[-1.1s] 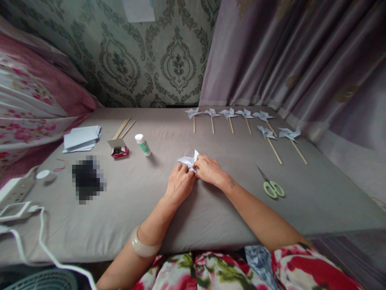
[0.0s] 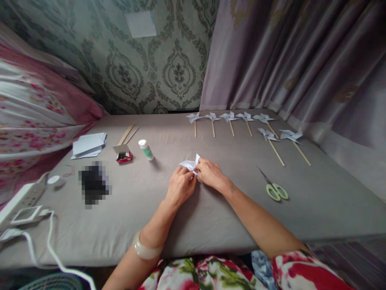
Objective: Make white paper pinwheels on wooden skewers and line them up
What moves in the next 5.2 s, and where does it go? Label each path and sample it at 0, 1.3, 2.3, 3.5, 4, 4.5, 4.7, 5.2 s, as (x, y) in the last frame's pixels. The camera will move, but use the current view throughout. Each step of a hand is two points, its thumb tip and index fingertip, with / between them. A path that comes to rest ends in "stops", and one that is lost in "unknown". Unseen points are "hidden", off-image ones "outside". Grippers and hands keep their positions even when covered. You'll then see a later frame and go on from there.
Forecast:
left hand: (195, 176)/(195, 180) (186, 169)/(188, 171) (180, 166)/(181, 173) (122, 155)/(122, 155) (124, 155)/(120, 155) (126, 156)/(124, 155) (127, 156)/(124, 155) (129, 158)/(125, 158)
right hand: (198, 171)/(194, 173) (213, 166)/(211, 163) (216, 165)/(211, 158) (215, 161)/(212, 158) stops

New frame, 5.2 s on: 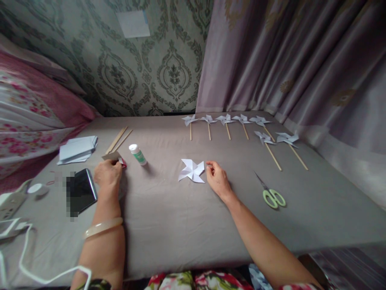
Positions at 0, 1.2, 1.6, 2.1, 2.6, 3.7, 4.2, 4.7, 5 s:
left hand: (120, 163)/(117, 163) (119, 163)/(116, 165) (105, 161)/(105, 162) (119, 167)/(119, 165) stops

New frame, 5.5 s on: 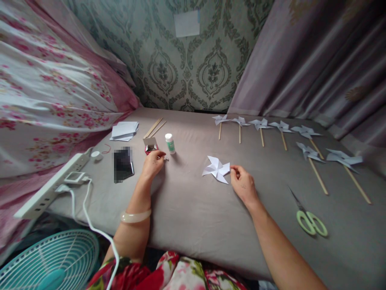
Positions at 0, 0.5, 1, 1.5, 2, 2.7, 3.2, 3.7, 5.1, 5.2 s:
white paper pinwheel: (217, 170) (217, 170) (217, 170) (217, 170) (217, 170) (217, 169) (217, 170) (220, 163) stops
small metal thumbtack: hidden hidden (181, 155) (224, 166) (227, 166) (230, 166) (228, 166) (224, 166) stops
left hand: (164, 157)/(167, 155) (169, 161)/(170, 161) (183, 155)/(181, 156) (227, 169)/(223, 166) (225, 170)/(223, 162) (215, 164)/(211, 166) (216, 164)/(212, 165) (221, 162)/(212, 159) (226, 162)/(220, 160) (225, 162)/(220, 160)
right hand: (232, 170)/(229, 168) (232, 170)/(229, 168) (235, 167)/(231, 165) (227, 168)/(225, 165) (225, 169)/(221, 168) (231, 166)/(230, 166) (229, 167)/(228, 168) (227, 168)/(224, 169) stops

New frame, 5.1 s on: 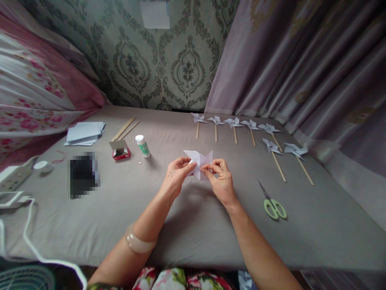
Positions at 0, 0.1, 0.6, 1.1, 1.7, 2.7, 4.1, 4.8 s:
left hand: (199, 163)/(195, 162) (199, 163)/(195, 161) (200, 164)/(196, 162) (201, 168)/(199, 163) (201, 167)/(198, 162) (201, 170)/(201, 165) (202, 172)/(202, 169) (199, 174)/(203, 170)

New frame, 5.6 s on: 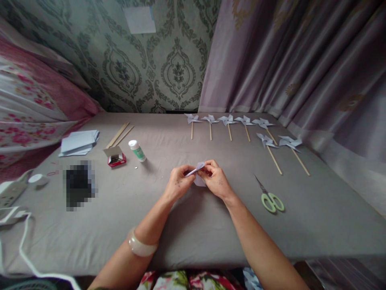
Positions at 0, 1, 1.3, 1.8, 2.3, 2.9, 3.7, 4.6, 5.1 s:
left hand: (194, 177)/(199, 173) (195, 178)/(199, 174) (195, 178)/(199, 174) (198, 172)/(199, 168) (199, 169)/(197, 165) (199, 172)/(199, 170) (200, 175)/(201, 172) (201, 171)/(199, 171) (200, 169)/(199, 170)
right hand: (197, 171)/(197, 173) (198, 171)/(198, 174) (198, 172)/(197, 174) (206, 164)/(205, 163) (200, 169)/(202, 166) (200, 171)/(201, 170) (204, 173)/(200, 172) (203, 169)/(202, 170) (202, 166)/(198, 168)

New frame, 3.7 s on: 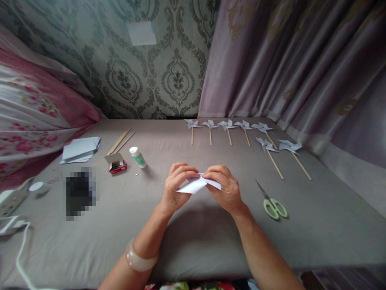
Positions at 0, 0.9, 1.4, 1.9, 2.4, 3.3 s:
white paper pinwheel: (200, 183) (200, 171) (199, 175) (200, 179) (198, 177) (196, 174)
right hand: (204, 180)/(201, 178) (203, 175)/(202, 177) (202, 172)/(199, 175) (201, 175)/(201, 175) (203, 173)/(200, 176) (199, 182)/(201, 177)

